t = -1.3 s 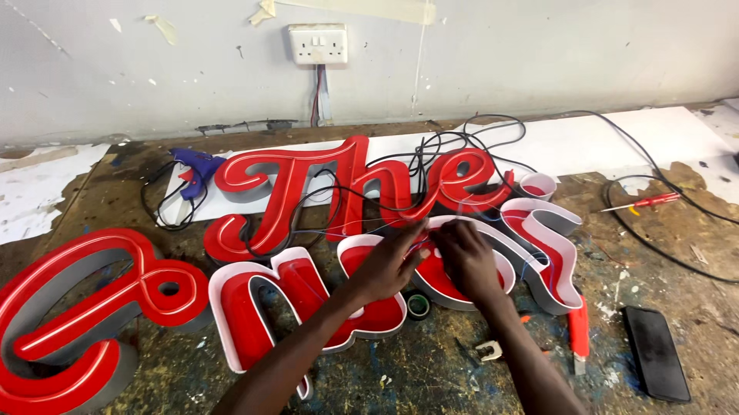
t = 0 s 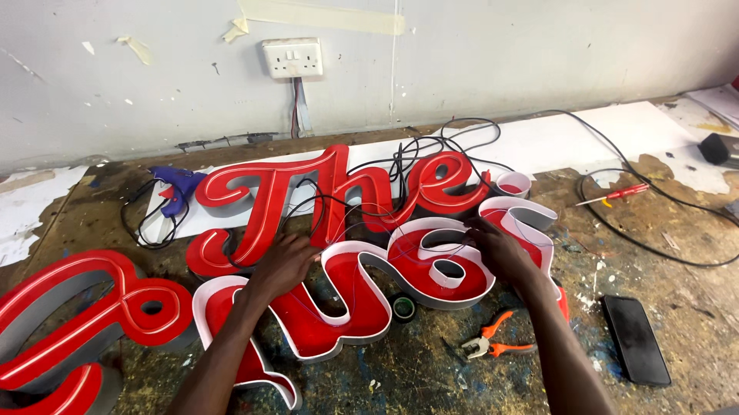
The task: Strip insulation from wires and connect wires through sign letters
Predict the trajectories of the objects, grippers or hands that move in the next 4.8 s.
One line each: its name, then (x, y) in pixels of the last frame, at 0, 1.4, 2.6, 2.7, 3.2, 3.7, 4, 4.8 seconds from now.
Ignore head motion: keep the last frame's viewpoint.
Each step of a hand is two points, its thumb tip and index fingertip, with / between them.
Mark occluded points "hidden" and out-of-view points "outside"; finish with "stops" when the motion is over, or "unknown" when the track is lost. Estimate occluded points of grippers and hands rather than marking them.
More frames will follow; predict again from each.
red and white joined sign letters "ines": (364, 294) (364, 294) (370, 289) (368, 288) (337, 301) (296, 321) (294, 314) (294, 314)
thin blue wires: (398, 240) (437, 260) (451, 237) (446, 236) (441, 253) (402, 265) stops
left hand: (315, 259)/(318, 258) (417, 275)/(426, 273) (454, 243)/(459, 251) (447, 250)/(451, 259) (436, 269)/(434, 276) (398, 281)/(395, 289) (398, 283)/(396, 286) (399, 282)/(398, 282)
right hand: (474, 245)/(467, 240) (457, 247)/(445, 235) (449, 263)/(444, 254) (469, 259)/(466, 248) (440, 276)/(435, 267) (415, 301)/(407, 293) (480, 282)/(477, 265) (490, 271)/(490, 266)

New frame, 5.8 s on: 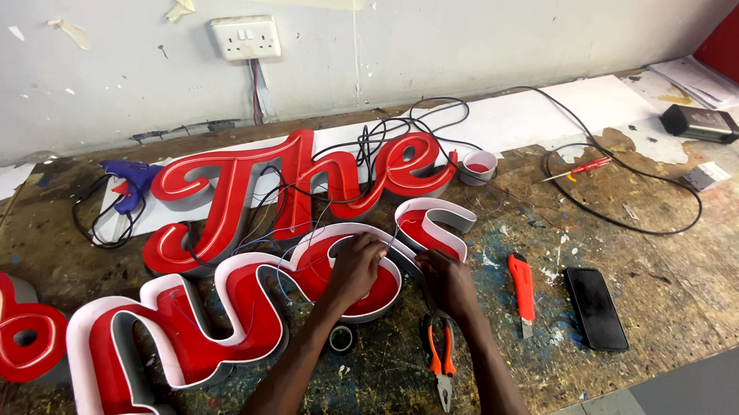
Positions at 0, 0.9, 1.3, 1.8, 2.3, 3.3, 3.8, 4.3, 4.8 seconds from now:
thin blue wires: (395, 248) (407, 254) (410, 250) (416, 252) (411, 258) (415, 242) (401, 244) (361, 260) (370, 264)
left hand: (382, 252)/(387, 254) (400, 256)/(408, 252) (397, 249)/(401, 250) (401, 252)/(400, 252) (404, 254)/(404, 254) (399, 248)/(404, 241) (380, 234)/(386, 232) (338, 216)/(346, 217) (340, 217)/(349, 219)
right hand: (419, 264)/(412, 258) (418, 272)/(409, 260) (433, 256)/(425, 247) (438, 254)/(435, 247) (419, 266)/(415, 258) (491, 251)/(481, 246) (491, 251)/(482, 245) (499, 256)/(496, 253) (482, 257)/(483, 256)

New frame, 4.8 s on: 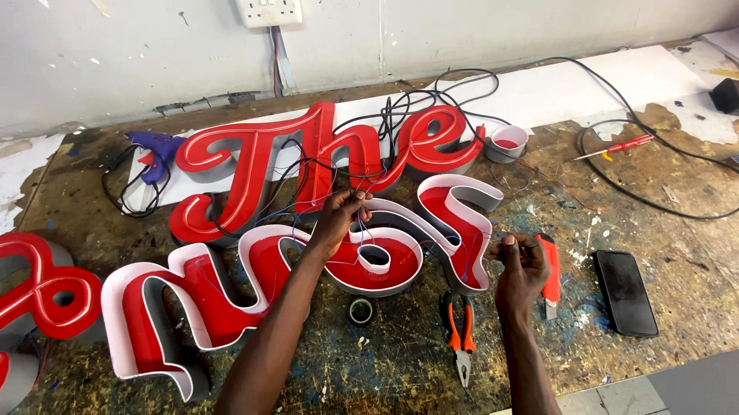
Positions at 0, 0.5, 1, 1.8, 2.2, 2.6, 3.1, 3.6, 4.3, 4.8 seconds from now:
red and white joined sign letters "ines": (281, 278) (284, 281) (274, 275) (277, 201) (278, 199) (276, 210) (301, 280) (305, 289) stops
thin blue wires: (393, 242) (388, 244) (385, 247) hidden hidden hidden (411, 241) (414, 242) (421, 250) (425, 252)
left hand: (363, 193)/(372, 196) (370, 226)/(377, 221) (382, 246)/(384, 245) (372, 133)/(377, 140) (370, 132)/(376, 140) (369, 147)/(375, 143) (405, 254)/(410, 247) (406, 249)/(409, 247) (409, 260)/(415, 250) (414, 266)/(418, 256)
right hand: (510, 239)/(511, 237) (456, 292)/(456, 258) (469, 266)/(464, 250) (485, 182)/(498, 150) (487, 181)/(496, 153) (485, 184)/(502, 154) (498, 263)/(514, 221) (478, 270)/(484, 246) (433, 250)/(425, 242) (437, 248)/(428, 243)

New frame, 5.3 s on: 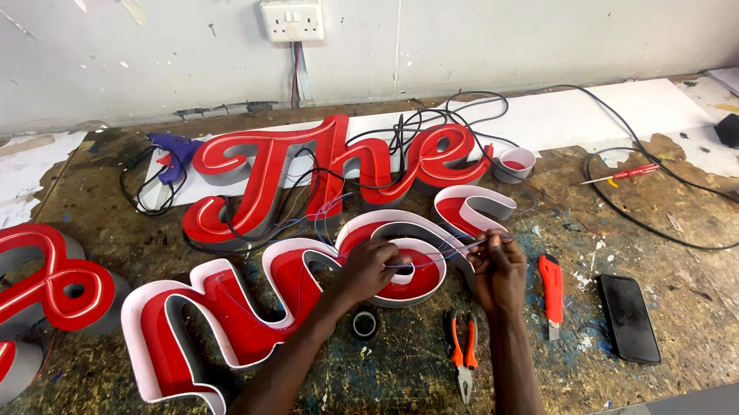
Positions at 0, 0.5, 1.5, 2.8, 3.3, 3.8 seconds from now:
thin blue wires: (439, 254) (419, 245) (427, 250) (417, 244) (420, 235) (430, 245)
orange-handled pliers: (463, 355) (463, 355) (463, 355) (464, 267) (438, 242) (459, 234)
left hand: (406, 264)/(396, 264) (354, 238)/(355, 232) (424, 254)/(429, 253) (410, 246)/(420, 238) (412, 246)/(417, 245) (422, 253)/(425, 251)
right hand: (495, 237)/(489, 233) (479, 235)/(477, 233) (456, 287)/(451, 277) (449, 268)/(444, 261) (415, 242)/(421, 238) (440, 230)/(449, 219)

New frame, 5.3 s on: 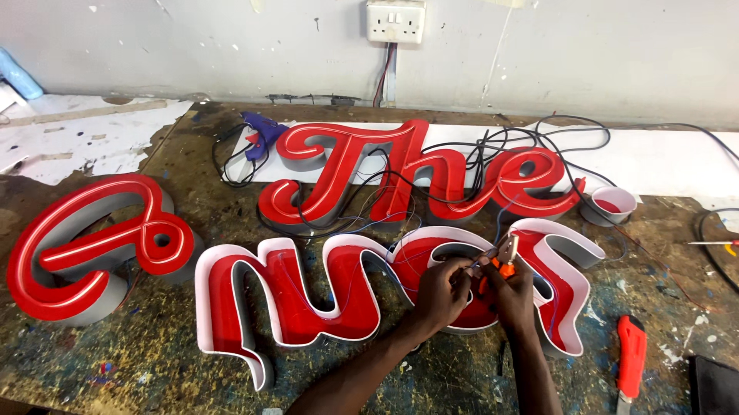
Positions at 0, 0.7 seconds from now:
thin blue wires: (476, 266) (478, 250)
orange-handled pliers: (503, 266) (568, 276)
left hand: (470, 267)/(477, 263) (409, 236)/(409, 241)
right hand: (483, 259)/(486, 261) (558, 259)/(559, 261)

